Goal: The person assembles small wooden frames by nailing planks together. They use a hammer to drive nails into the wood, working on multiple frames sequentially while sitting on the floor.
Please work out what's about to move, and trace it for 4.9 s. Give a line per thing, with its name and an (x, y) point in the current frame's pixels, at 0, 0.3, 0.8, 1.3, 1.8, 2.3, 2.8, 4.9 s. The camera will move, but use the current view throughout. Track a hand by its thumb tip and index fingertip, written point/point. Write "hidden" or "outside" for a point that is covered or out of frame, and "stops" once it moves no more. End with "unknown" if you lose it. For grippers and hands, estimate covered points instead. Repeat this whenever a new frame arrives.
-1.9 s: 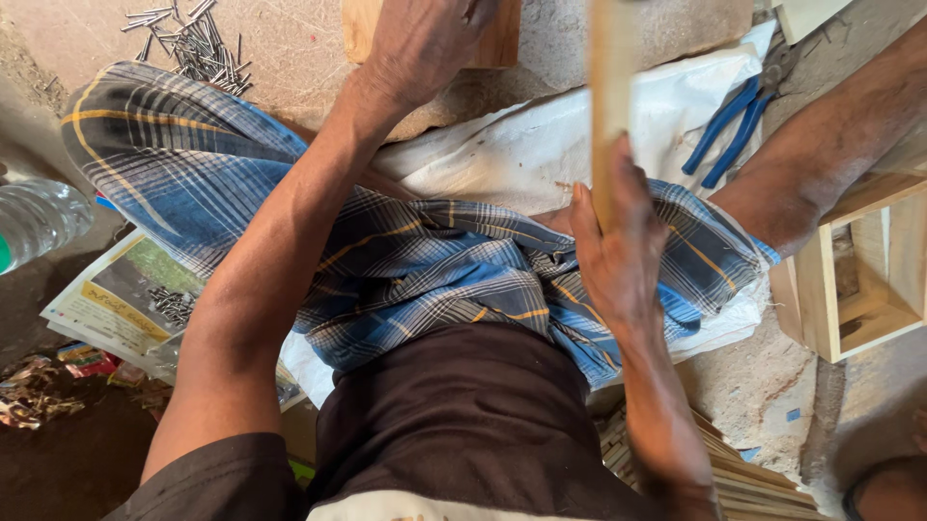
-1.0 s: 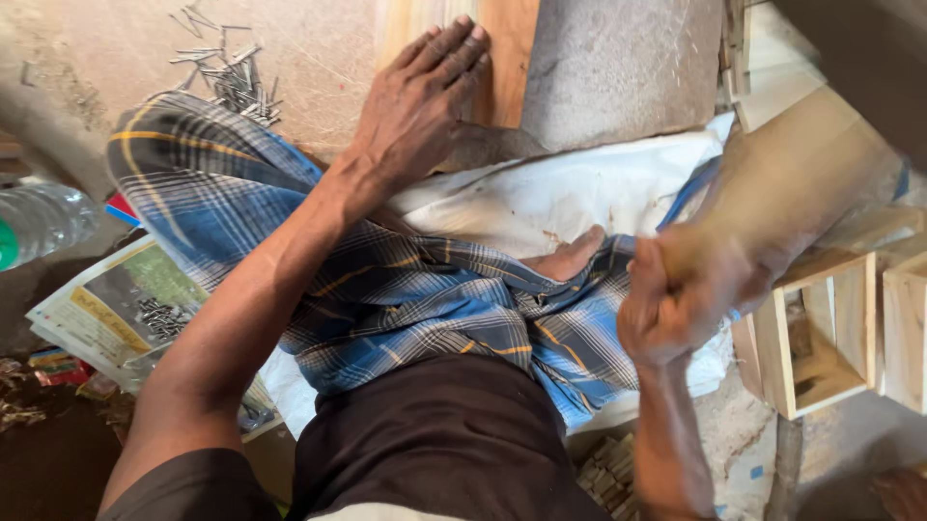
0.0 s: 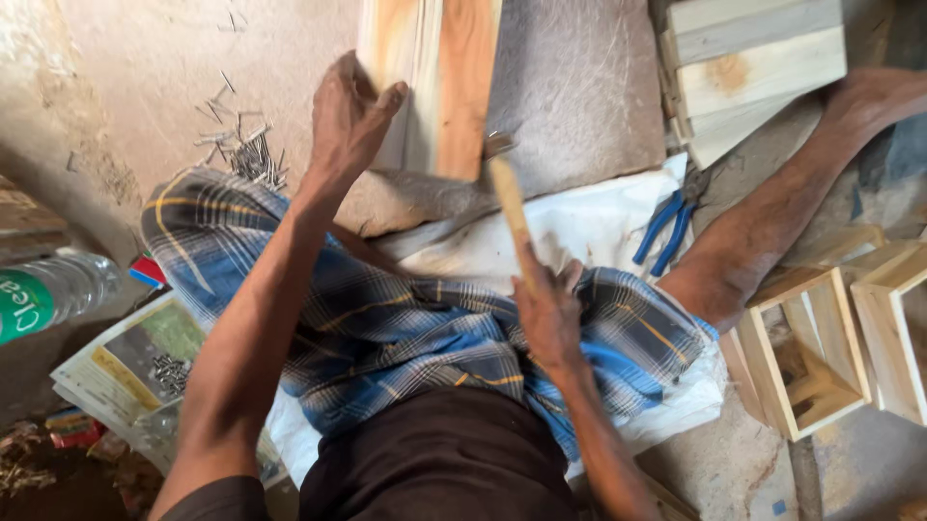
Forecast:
wooden-handled hammer: (511, 205) (499, 208) (778, 187) (536, 292) (518, 307) stops
wooden box frame with orange-streaked planks: (430, 80) (517, 31) (513, 45) (505, 41) (598, 54) (458, 64) (458, 52) hidden
left hand: (406, 87)/(360, 50) (480, 72)/outside (493, 87)/outside (516, 90)/outside (566, 56)/outside (365, 111)/(345, 75) (332, 88)/(327, 75) unknown
right hand: (518, 285)/(532, 240) (504, 290)/(523, 241) (630, 256)/(699, 235) (529, 342)/(553, 295) (542, 203)/(557, 175) (546, 126)/(561, 99) (541, 112)/(549, 111) (522, 245)/(551, 207)

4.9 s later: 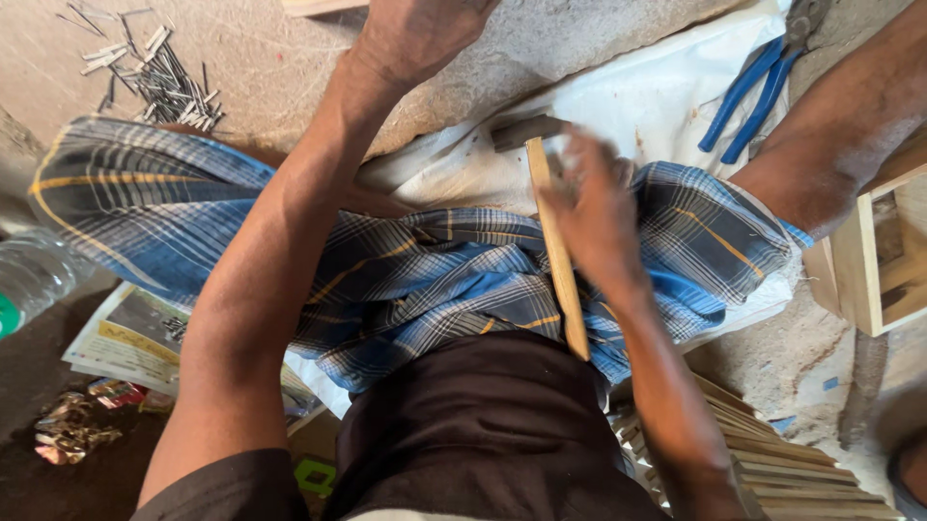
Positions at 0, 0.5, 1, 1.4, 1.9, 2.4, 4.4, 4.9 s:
wooden-handled hammer: (552, 227) (615, 154) (581, 59) (819, 168) (800, 89) (542, 109) (581, 121) (580, 35)
right hand: (532, 181)/(565, 123) (585, 224)/(654, 150) (582, 164)/(604, 90) (555, 191)/(578, 136) (588, 202)/(601, 148) (520, 228)/(557, 162) (555, 208)/(601, 135) (583, 176)/(618, 100)

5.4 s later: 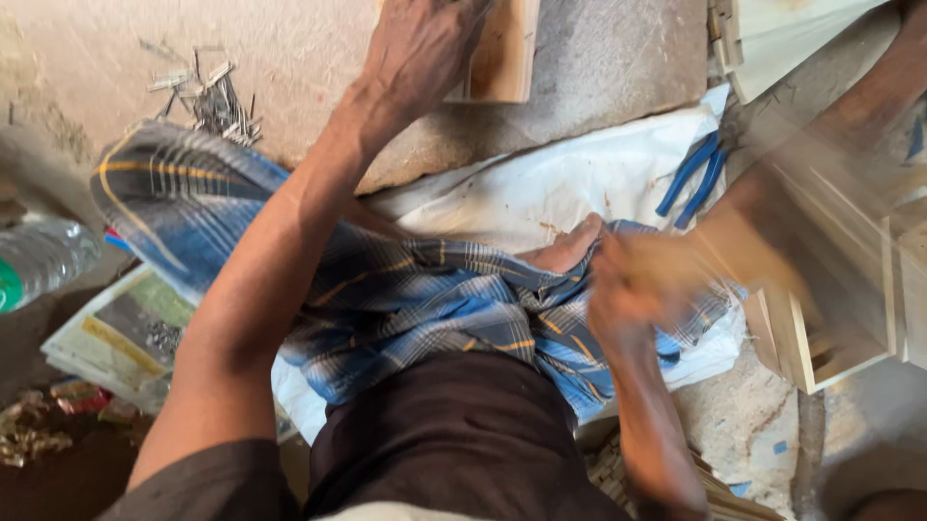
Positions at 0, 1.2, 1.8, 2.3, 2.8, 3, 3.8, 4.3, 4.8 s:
wooden-handled hammer: (746, 246) (568, 187) (480, 266) (480, 266) (551, 216) (535, 198) (538, 212) (564, 206) (550, 194)
wooden box frame with orange-streaked planks: hidden (438, 12) (393, 116) (510, 13) (487, 36) (487, 36) (487, 36) (453, 32) (445, 37)
right hand: (602, 227)/(644, 190) (551, 269)/(583, 223) (396, 199)/(446, 180) (570, 137)/(622, 89) (578, 253)/(619, 218) (564, 253)/(595, 215) (554, 255)/(600, 205) (574, 242)/(618, 196) (567, 227)/(613, 179)

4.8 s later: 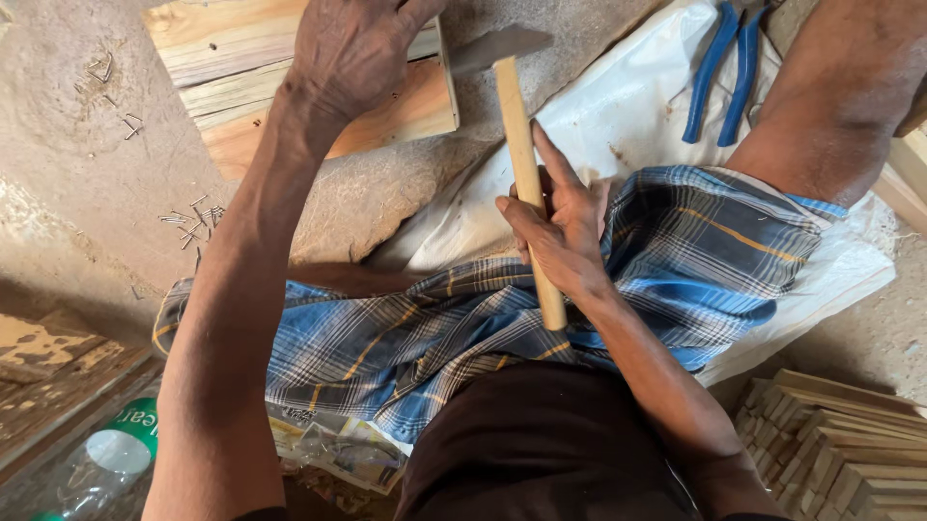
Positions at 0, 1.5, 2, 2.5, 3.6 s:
wooden-handled hammer: (521, 152) (531, 30) (517, 9) (748, 58) (520, 92)
wooden box frame with orange-streaked planks: (301, 75) hidden hidden (328, 75) (299, 78)
right hand: (501, 199)/(536, 120) (502, 175)/(491, 97) (504, 140)/(510, 51) (560, 122)/(588, 68) (515, 213)/(507, 165)

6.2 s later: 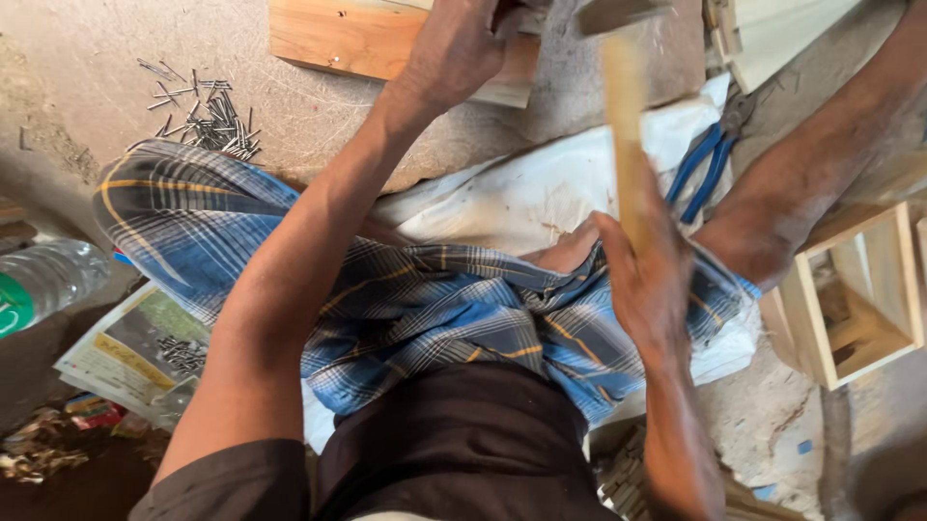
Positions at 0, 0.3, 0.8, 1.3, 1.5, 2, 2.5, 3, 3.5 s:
wooden-handled hammer: (626, 116) (610, 127) (574, 95) (614, 113) (592, 170) (547, 178) (564, 185) (562, 193) (572, 203)
wooden box frame with orange-streaked planks: hidden (395, 21) (396, 21) outside outside outside stops
right hand: (602, 221)/(640, 168) (591, 203)/(610, 171) (602, 201)/(617, 164) (585, 223)/(607, 192) (563, 256)/(599, 210) (516, 262)/(553, 216) (526, 258)/(569, 215) (532, 272)/(573, 228) (543, 272)/(576, 225)

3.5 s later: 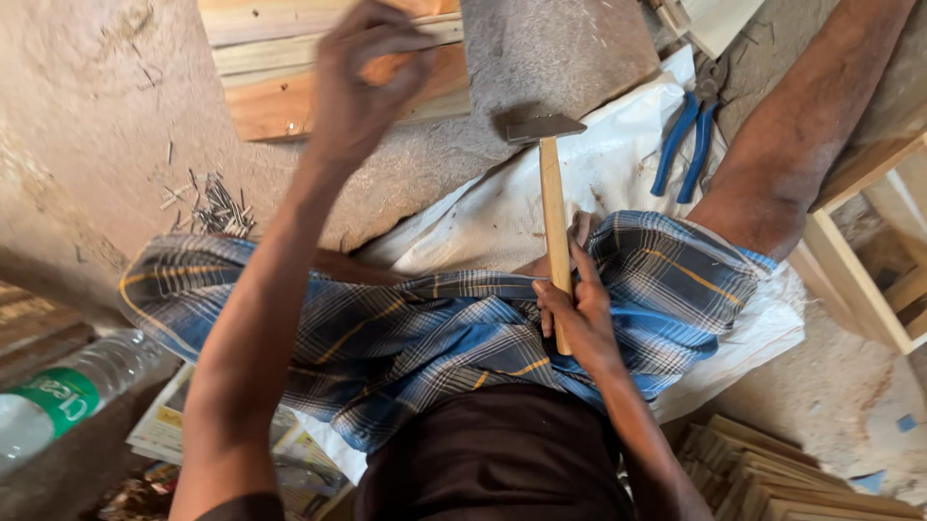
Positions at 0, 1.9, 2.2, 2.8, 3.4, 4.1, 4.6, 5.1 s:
wooden-handled hammer: (553, 210) (512, 116) (631, 188) (601, 485) (594, 486) (493, 239) (503, 228) (509, 246)
wooden box frame with orange-streaked planks: (333, 55) (339, 53) (323, 62) hidden hidden (295, 73) (295, 73) (303, 91)
left hand: (419, 59)/(419, 43) (419, 71)/outside (407, 91)/outside (787, 21)/outside outside (107, 225)/(94, 241) (102, 216)/(103, 201) (366, 43)/(415, 16)
right hand: (538, 284)/(564, 230) (539, 208)/(542, 157) (545, 223)/(559, 176) (514, 322)/(531, 295) (538, 325)/(559, 292) (491, 303)/(505, 262) (490, 300)/(516, 237) (502, 308)/(524, 239)

